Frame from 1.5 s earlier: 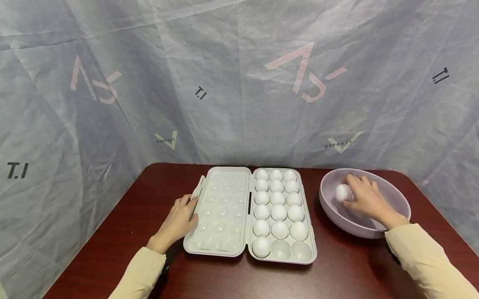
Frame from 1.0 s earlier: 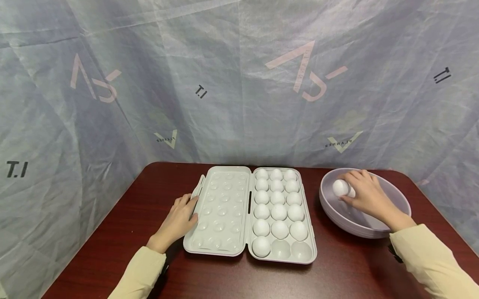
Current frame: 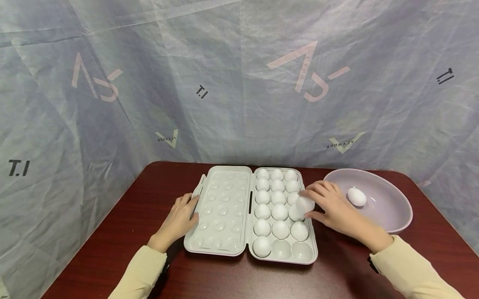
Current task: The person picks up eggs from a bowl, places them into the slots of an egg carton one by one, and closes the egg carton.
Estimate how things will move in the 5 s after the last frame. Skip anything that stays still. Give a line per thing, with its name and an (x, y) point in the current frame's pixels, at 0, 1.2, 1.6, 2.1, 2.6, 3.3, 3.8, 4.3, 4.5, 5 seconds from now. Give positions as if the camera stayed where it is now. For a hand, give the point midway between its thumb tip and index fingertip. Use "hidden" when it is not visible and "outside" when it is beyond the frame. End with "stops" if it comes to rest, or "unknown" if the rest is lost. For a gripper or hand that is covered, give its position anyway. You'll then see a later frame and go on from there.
white egg: (305, 203) (282, 242) (282, 245) (281, 247) stops
right hand: (304, 206) (283, 244) (283, 247) (281, 250) (281, 251) (280, 251) (284, 237) (309, 209) (323, 201) (347, 196)

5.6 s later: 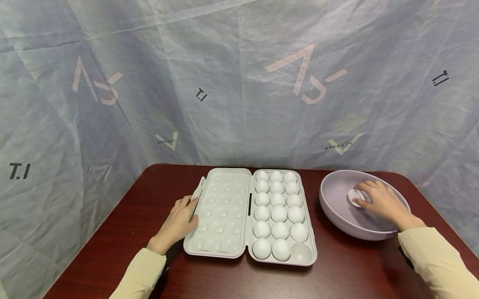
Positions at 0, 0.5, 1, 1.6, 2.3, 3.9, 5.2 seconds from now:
white egg: (356, 198) (356, 197) (354, 198) (354, 199) (350, 191) (305, 223) (301, 250)
right hand: (356, 196) (354, 195) (352, 198) (353, 200) (348, 193) (304, 226) (301, 254)

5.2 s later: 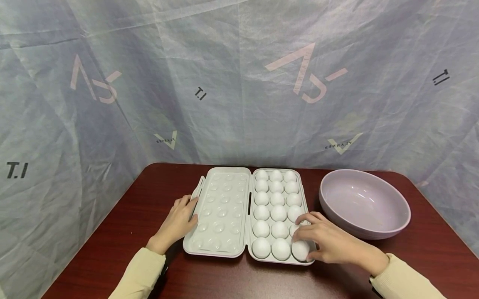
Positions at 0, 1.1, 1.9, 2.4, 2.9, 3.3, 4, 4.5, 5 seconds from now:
white plastic egg carton: (250, 214) (250, 214) (250, 214) (250, 213) (251, 212) (253, 211) (259, 209) (267, 209) (274, 209)
left hand: (197, 206) (197, 206) (197, 204) (196, 198) (199, 189) (205, 183) (233, 172) (245, 167) (261, 173)
right hand: (301, 254) (300, 252) (303, 221) (309, 219) (310, 221) stops

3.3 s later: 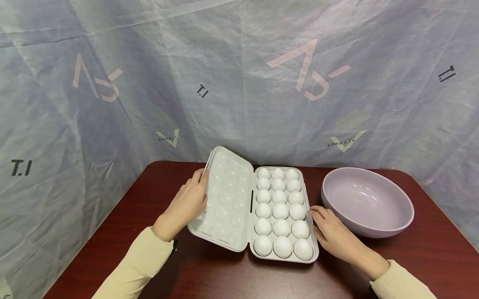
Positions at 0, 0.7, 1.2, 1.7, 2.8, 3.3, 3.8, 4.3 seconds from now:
white plastic egg carton: (254, 209) (260, 208) (269, 207) (276, 207) (282, 208) (283, 211) stops
left hand: (207, 181) (234, 170) (247, 165) (263, 171) (295, 195) unknown
right hand: (312, 219) (312, 220) (313, 220) (313, 221) (321, 204) (311, 212) (309, 217) (309, 217)

